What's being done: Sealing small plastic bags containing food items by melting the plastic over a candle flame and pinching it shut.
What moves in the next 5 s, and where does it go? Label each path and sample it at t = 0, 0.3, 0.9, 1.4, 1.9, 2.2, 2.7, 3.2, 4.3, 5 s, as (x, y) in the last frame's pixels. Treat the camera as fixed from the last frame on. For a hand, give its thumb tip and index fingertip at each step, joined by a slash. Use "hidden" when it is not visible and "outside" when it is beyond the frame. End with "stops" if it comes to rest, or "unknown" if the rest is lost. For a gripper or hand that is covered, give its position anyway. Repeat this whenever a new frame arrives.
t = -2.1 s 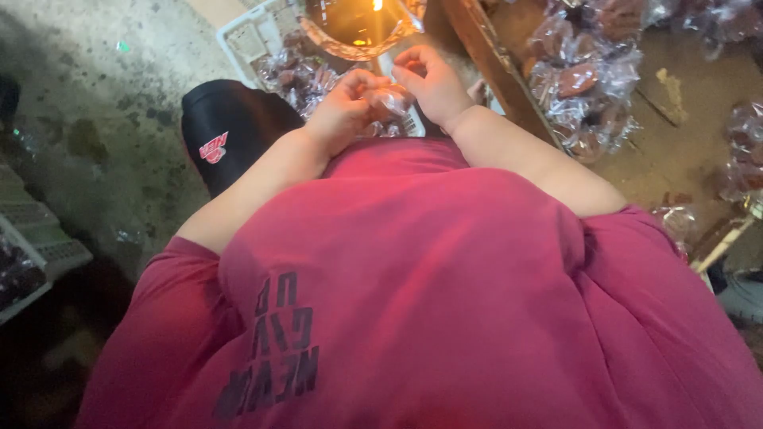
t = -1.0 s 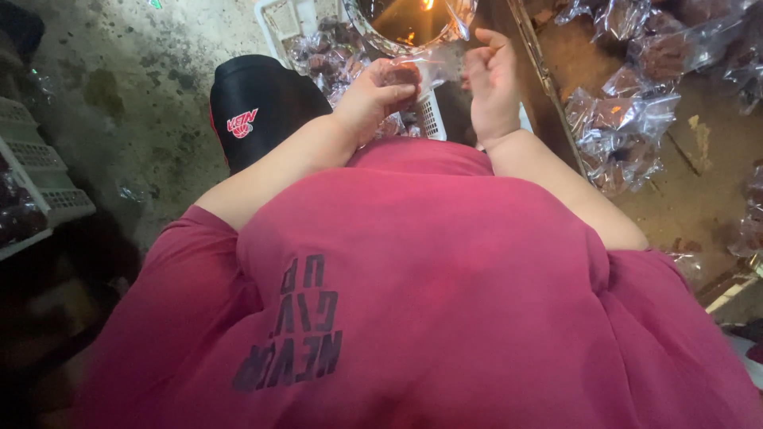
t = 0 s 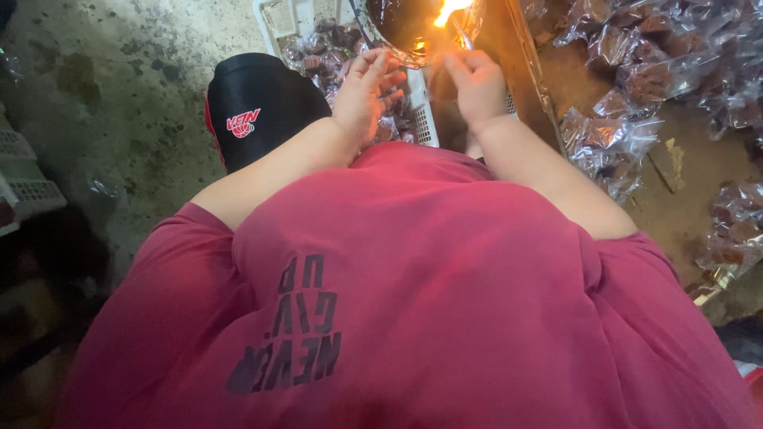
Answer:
clear bag of brown food: (444, 79) (444, 74) (432, 107) hidden hidden hidden hidden hidden hidden hidden
clear bag of brown food: hidden hidden hidden hidden (598, 87) (612, 90) (424, 99) (428, 95) (438, 81) hidden
left hand: (384, 55)/(385, 57) (417, 85)/(415, 76) (434, 117)/(413, 111) (393, 96)/(392, 84) (409, 104)/(406, 95) (413, 96)/(412, 87) (429, 104)/(429, 84) (423, 104)/(417, 75) (419, 96)/(417, 78) (406, 110)/(404, 91)
right hand: (451, 56)/(450, 63) (454, 52)/(450, 68) (453, 79)/(450, 77) (619, 115)/(673, 95) (566, 93)/(645, 65) (637, 80)/(630, 94) (459, 82)/(470, 92) (442, 89)/(448, 82) (447, 51)/(455, 76) (569, 54)/(569, 39)

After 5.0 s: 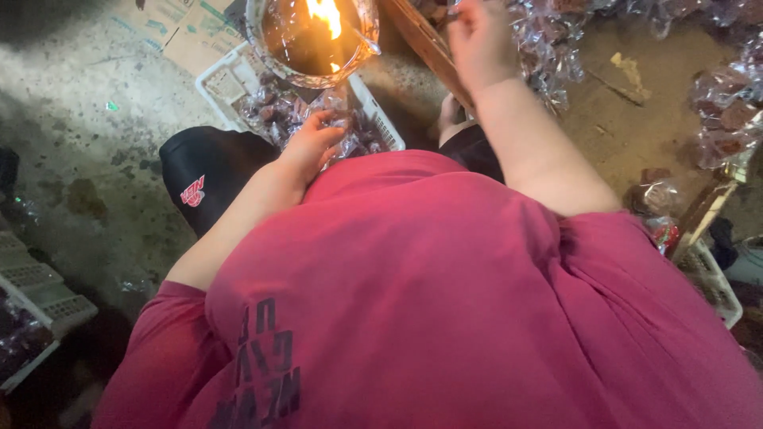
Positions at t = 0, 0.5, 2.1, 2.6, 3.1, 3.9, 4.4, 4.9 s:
clear bag of brown food: hidden outside (353, 80) (345, 120) hidden hidden hidden hidden
clear bag of brown food: hidden hidden hidden hidden hidden (409, 63) (353, 121) (350, 126)
left hand: (340, 130)/(336, 113) (344, 124)/(344, 114) (316, 97)/(317, 91) (345, 121)/(337, 112) (338, 129)/(330, 115) (349, 114)/(356, 96) (342, 112)/(341, 113) (335, 105)/(338, 103)
right hand: (461, 24)/(455, 11) outside (349, 56)/(353, 67) (344, 105)/(356, 105) outside (401, 84)/(402, 28) (355, 96)/(359, 84) (347, 92)/(344, 96)

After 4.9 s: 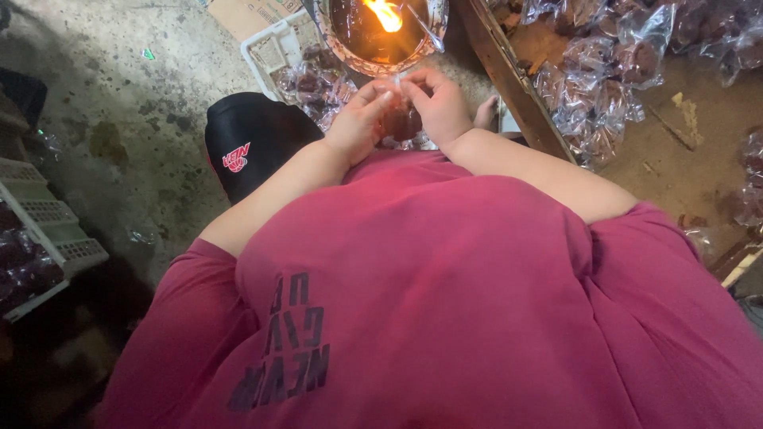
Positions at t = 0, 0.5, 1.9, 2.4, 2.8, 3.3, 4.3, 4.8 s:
clear bag of brown food: (401, 116) (414, 71) hidden hidden hidden hidden hidden hidden
clear bag of brown food: hidden hidden (592, 27) (396, 92) (401, 117) (401, 120) (406, 91) (392, 119)
left hand: (390, 91)/(394, 90) (361, 74)/(363, 71) (398, 109)/(397, 99) (398, 102)/(397, 85) (409, 114)/(410, 101) (394, 97)/(394, 101) (402, 115)/(394, 95) (395, 132)/(390, 115)
right hand: (406, 81)/(401, 84) (409, 47)/(407, 56) (598, 12)/(603, 4) (452, 59)/(449, 62) (412, 106)/(407, 107) (404, 89)/(405, 99) (406, 64)/(414, 80) (447, 64)/(446, 52)

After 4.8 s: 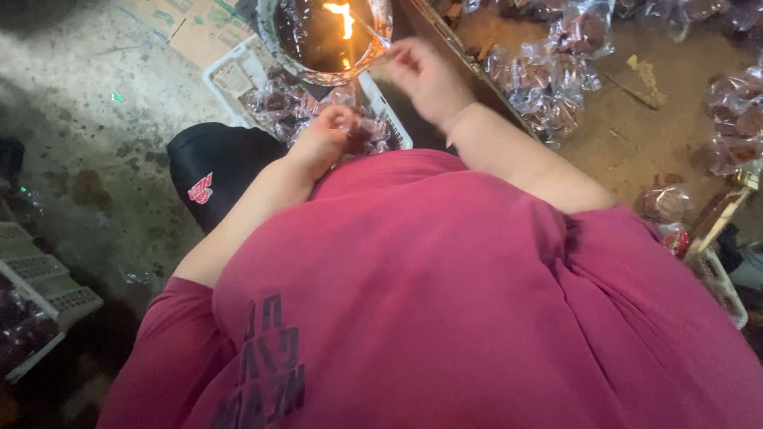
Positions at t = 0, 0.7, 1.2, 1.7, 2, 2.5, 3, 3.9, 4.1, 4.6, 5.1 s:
clear bag of brown food: hidden (553, 0) (355, 111) (350, 118) (348, 124) (352, 78) (355, 113) hidden hidden hidden hidden
clear bag of brown food: hidden hidden hidden hidden hidden hidden hidden (507, 20) (381, 78) (349, 108) (356, 117)
left hand: (356, 138)/(347, 123) (354, 118)/(351, 107) (361, 118)/(354, 92) (343, 103)/(346, 103) (334, 99)/(334, 99) (343, 105)/(336, 79) (359, 121)/(343, 117) (356, 112)/(357, 101) (362, 120)/(351, 81) (348, 107)/(341, 96) (357, 116)/(354, 96)
right hand: (393, 65)/(390, 53) outside (370, 96)/(381, 51) (351, 88)/(355, 90) (340, 106)/(342, 110) (347, 47)/(362, 64) (362, 97)/(368, 87) outside (391, 101)/(371, 72) (396, 64)/(392, 64) (367, 109)/(375, 110)

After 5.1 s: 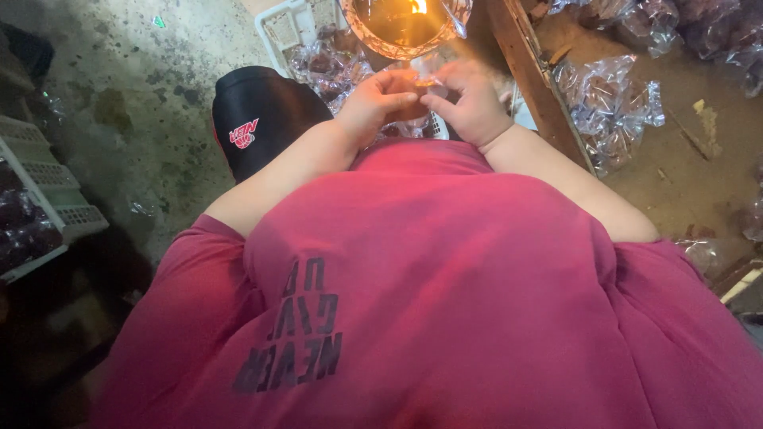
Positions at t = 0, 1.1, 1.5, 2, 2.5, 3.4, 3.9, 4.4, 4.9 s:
clear bag of brown food: (414, 98) (415, 100) (432, 57) (418, 98) hidden hidden hidden hidden hidden
clear bag of brown food: hidden hidden hidden hidden (622, 19) (420, 92) (414, 110) (403, 100) (408, 109)
left hand: (415, 97)/(415, 76) (384, 60)/(380, 65) (397, 70)/(398, 60) (403, 106)/(411, 95) (398, 100)/(388, 80) (425, 105)/(428, 73) (411, 83)/(407, 85) (395, 70)/(395, 74) (399, 74)/(396, 77)
right hand: (427, 92)/(435, 95) (413, 80)/(408, 79) (435, 31)/(426, 38) (423, 82)/(435, 69) (614, 20)/(635, 0) (429, 96)/(431, 82) (421, 81)/(422, 79) (422, 87)/(414, 69) (416, 71)/(402, 81)

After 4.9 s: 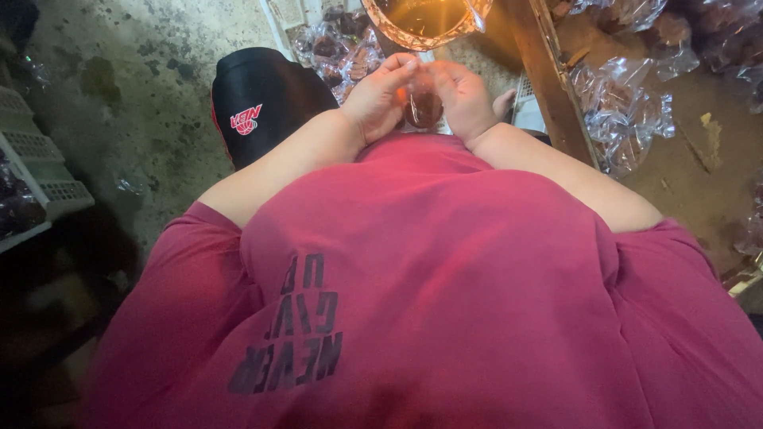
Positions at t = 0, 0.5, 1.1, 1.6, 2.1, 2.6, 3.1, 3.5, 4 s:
clear bag of brown food: (422, 101) (445, 65) (427, 79) (432, 103) hidden hidden hidden hidden hidden
clear bag of brown food: hidden hidden hidden hidden hidden (631, 9) (429, 75) (439, 95) (422, 100)
left hand: (415, 63)/(412, 67) (380, 41)/(384, 46) (421, 85)/(418, 65) (423, 102)/(417, 89) (413, 96)/(417, 87) (424, 91)/(425, 85) (425, 71)/(423, 55) (438, 86)/(436, 79) (413, 56)/(404, 60)
right hand: (434, 62)/(417, 71) (447, 29)/(443, 56) (438, 46)/(439, 73) (452, 69)/(450, 60) (599, 12)/outside outside (495, 36)/(507, 15) (458, 62)/(455, 70) (425, 86)/(423, 80)

